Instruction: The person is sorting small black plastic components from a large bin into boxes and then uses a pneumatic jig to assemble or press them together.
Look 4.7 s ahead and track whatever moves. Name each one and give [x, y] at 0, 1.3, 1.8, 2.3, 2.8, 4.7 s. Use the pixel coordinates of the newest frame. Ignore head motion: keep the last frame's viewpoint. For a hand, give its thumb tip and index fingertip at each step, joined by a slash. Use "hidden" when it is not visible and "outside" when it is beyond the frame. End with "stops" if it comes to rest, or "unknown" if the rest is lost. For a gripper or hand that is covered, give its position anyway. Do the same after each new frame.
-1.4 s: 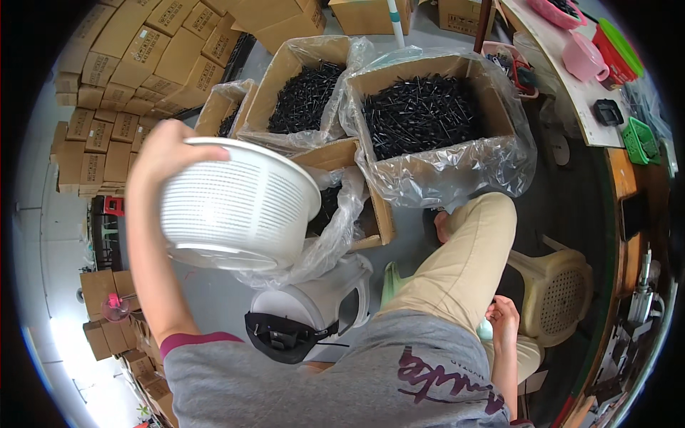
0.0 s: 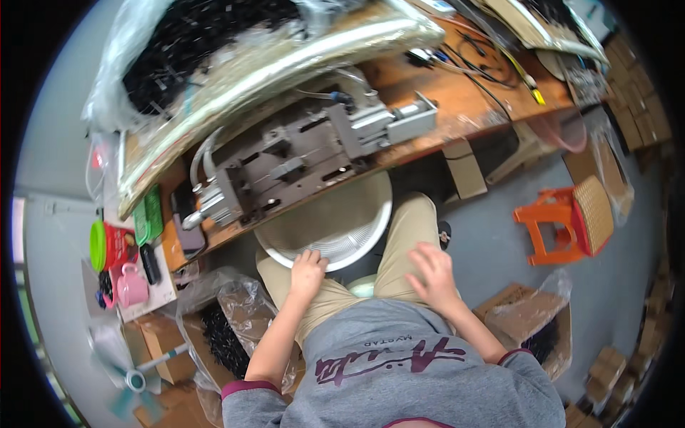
white plastic colander basket: [324, 217] [345, 239] [332, 224] [317, 237] [303, 230] [303, 230]
pale green plastic stool: [364, 287] [366, 304] [356, 287] stops
left hand: [322, 270]/[325, 263] [343, 281]/[341, 251] [333, 270]/[342, 255] [338, 291]/[338, 263] [186, 143]/[176, 130] [197, 103]/[178, 88]
right hand: [412, 273]/[413, 250] [365, 316]/[363, 297] [361, 300]/[354, 281] [335, 242]/[323, 230] [170, 74]/[167, 68] [226, 53]/[199, 25]

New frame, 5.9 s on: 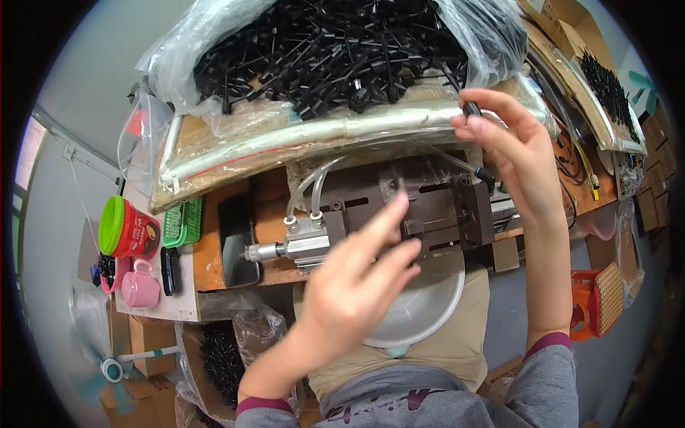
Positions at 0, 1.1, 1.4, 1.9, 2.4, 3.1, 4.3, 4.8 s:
black plastic wand: [398, 187] [416, 297] [416, 297] [416, 297] [416, 297] [416, 297] hidden hidden
black plastic wand: [462, 96] [430, 244] [406, 224] hidden hidden [399, 311] hidden hidden
black plastic wand: hidden hidden [319, 100] [400, 205] [406, 222] [404, 287] hidden hidden
black plastic wand: hidden hidden hidden hidden [387, 88] [443, 55] [439, 238] [406, 221]
black plastic wand: hidden hidden hidden hidden hidden [413, 66] [401, 288] [401, 288]
left hand: [409, 267]/[413, 239] [349, 137]/[339, 112] [327, 98]/[318, 85] [406, 276]/[406, 250] [412, 277]/[410, 262] [396, 163]/[386, 111] [387, 200]/[380, 179] [319, 108]/[311, 97]
right hand: [479, 116]/[469, 97] [436, 280]/[437, 266] [422, 276]/[418, 265] [411, 79]/[403, 63] [381, 95]/[365, 75] [428, 41]/[429, 58] [445, 279]/[450, 262] [421, 277]/[419, 267]

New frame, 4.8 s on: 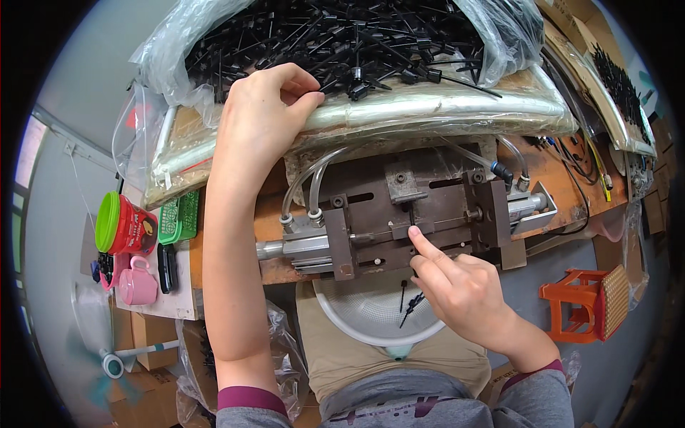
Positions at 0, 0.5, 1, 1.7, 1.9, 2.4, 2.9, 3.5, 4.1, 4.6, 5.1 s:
black plastic wand: [412, 221] [431, 271] hidden hidden hidden hidden hidden hidden hidden hidden hidden
black plastic wand: [321, 89] [355, 135] [411, 219] hidden hidden hidden hidden hidden hidden hidden hidden
black plastic wand: [458, 82] [466, 80] [451, 95] [411, 215] [412, 215] hidden hidden hidden hidden hidden hidden
black plastic wand: hidden hidden hidden hidden [341, 54] [347, 88] [415, 241] [411, 222] hidden hidden hidden
black plastic wand: hidden hidden hidden hidden hidden hidden [470, 106] [468, 210] [409, 220] [416, 251] [416, 251]
black plastic wand: hidden hidden hidden hidden hidden hidden hidden hidden hidden [407, 77] [377, 176]
left hand: [316, 96]/[309, 85] [376, 188]/[364, 148] [419, 278]/[420, 262] [361, 63]/[326, 61] [363, 50]/[328, 55] [369, 165]/[363, 129] [423, 303]/[420, 286] [420, 281]/[418, 264] [388, 63]/[392, 61] [381, 73]/[388, 65] [392, 258]/[403, 221]
right hand: [427, 280]/[425, 270] [441, 80]/[470, 81] [442, 124]/[449, 104] [428, 281]/[424, 270] [425, 281]/[425, 265] [398, 63]/[390, 50] [491, 101]/[462, 82] [467, 255]/[472, 222] [424, 281]/[421, 266] [435, 273]/[438, 247] [393, 76]/[393, 53]

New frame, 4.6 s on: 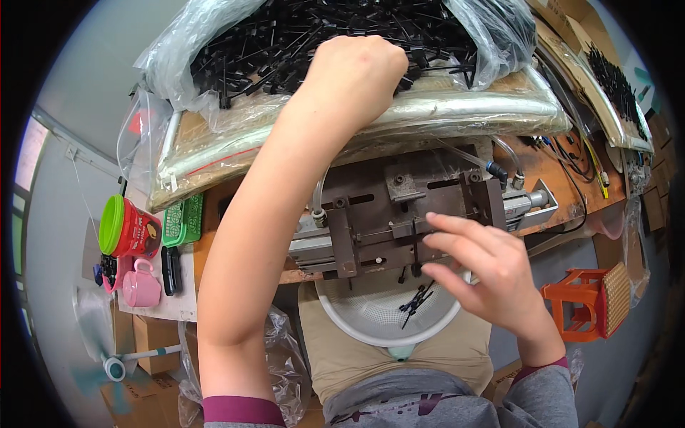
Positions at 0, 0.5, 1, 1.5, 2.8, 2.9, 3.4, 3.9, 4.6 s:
black plastic wand: [404, 81] [376, 176] [412, 219] hidden hidden hidden hidden hidden hidden
black plastic wand: hidden hidden [382, 96] [461, 110] hidden hidden hidden hidden hidden
black plastic wand: hidden hidden hidden hidden [412, 213] [409, 227] [410, 217] [331, 324] [339, 329]
black plastic wand: hidden hidden hidden hidden [372, 89] [366, 90] [430, 143] [446, 251] [423, 266]
left hand: [379, 78]/[385, 70] [392, 255]/[402, 218] [421, 279]/[418, 263] [425, 228]/[421, 203] [417, 285]/[424, 263] [415, 288]/[419, 270] [416, 278]/[419, 258] [312, 326]/[308, 333] [330, 329]/[321, 321]
right hand: [434, 270]/[436, 244] [390, 81]/[389, 59] [366, 111]/[374, 91] [464, 152]/[468, 123] [370, 102]/[384, 79] [360, 103]/[376, 81] [439, 193]/[439, 158] [448, 289]/[445, 272] [430, 305]/[426, 290]

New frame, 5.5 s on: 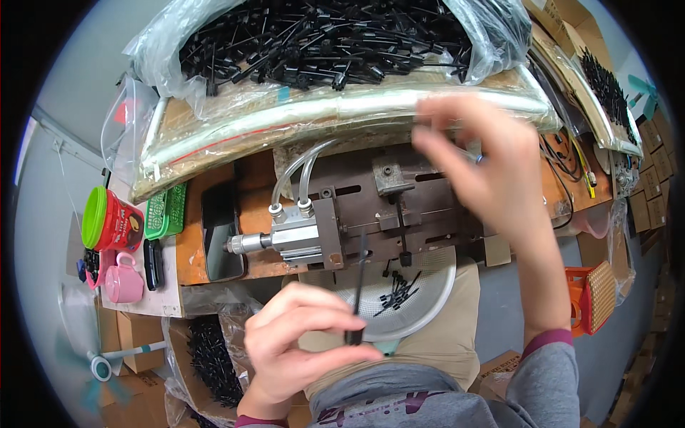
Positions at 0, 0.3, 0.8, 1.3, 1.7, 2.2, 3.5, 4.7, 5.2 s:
black plastic wand: [358, 294] [404, 221] [401, 208] hidden hidden hidden hidden hidden hidden
black plastic wand: hidden [406, 66] [426, 135] [405, 211] [406, 233] hidden hidden hidden hidden
black plastic wand: hidden hidden hidden hidden hidden [365, 172] [410, 239] hidden hidden
black plastic wand: hidden hidden hidden hidden hidden hidden [429, 270] [445, 263] [405, 223]
black plastic wand: hidden hidden hidden hidden hidden hidden [505, 199] [479, 243] [510, 260]
left hand: [378, 351]/[360, 318] [414, 288]/[412, 268] [405, 275]/[407, 255] [325, 63]/[324, 54] [328, 21]/[315, 19] [386, 229]/[365, 137] [418, 311]/[417, 275] [434, 304]/[437, 280] [412, 284]/[415, 263]
right hand: [427, 138]/[432, 117] [409, 69]/[408, 58] [446, 187]/[442, 155] [420, 272]/[422, 264] [419, 236]/[422, 209] [389, 56]/[387, 40] [486, 203]/[477, 196] [463, 250]/[461, 229] [477, 245]/[487, 230]

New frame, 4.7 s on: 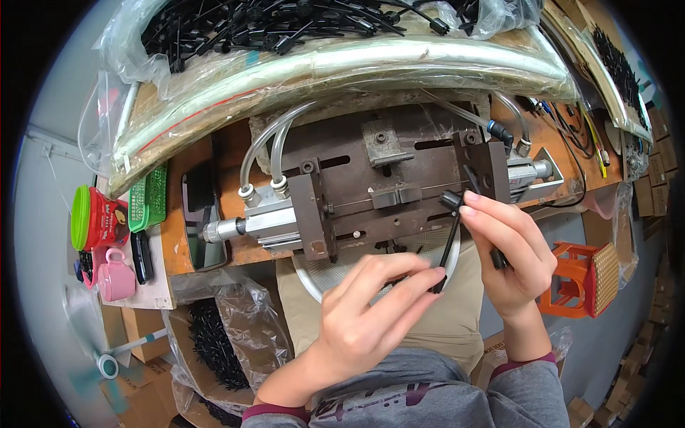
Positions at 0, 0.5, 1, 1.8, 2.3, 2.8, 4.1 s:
black plastic wand: [446, 251] [397, 200] [399, 213] hidden hidden hidden hidden
black plastic wand: [455, 201] [476, 206] [459, 251] [393, 188] hidden hidden hidden
black plastic wand: [487, 225] [524, 248] [492, 242] [476, 224] [394, 188] hidden hidden
left hand: [433, 295]/[436, 270] [408, 269]/[410, 246] [427, 292]/[440, 260] [407, 254]/[405, 236] [412, 339]/[394, 299] [413, 369]/[395, 330] [357, 148]/[346, 130]
right hand: [467, 232]/[465, 208] [484, 227]/[497, 212] [466, 257]/[462, 240] [465, 283]/[488, 249] [419, 261]/[419, 245] [492, 240]/[504, 223] [497, 217]/[500, 201]

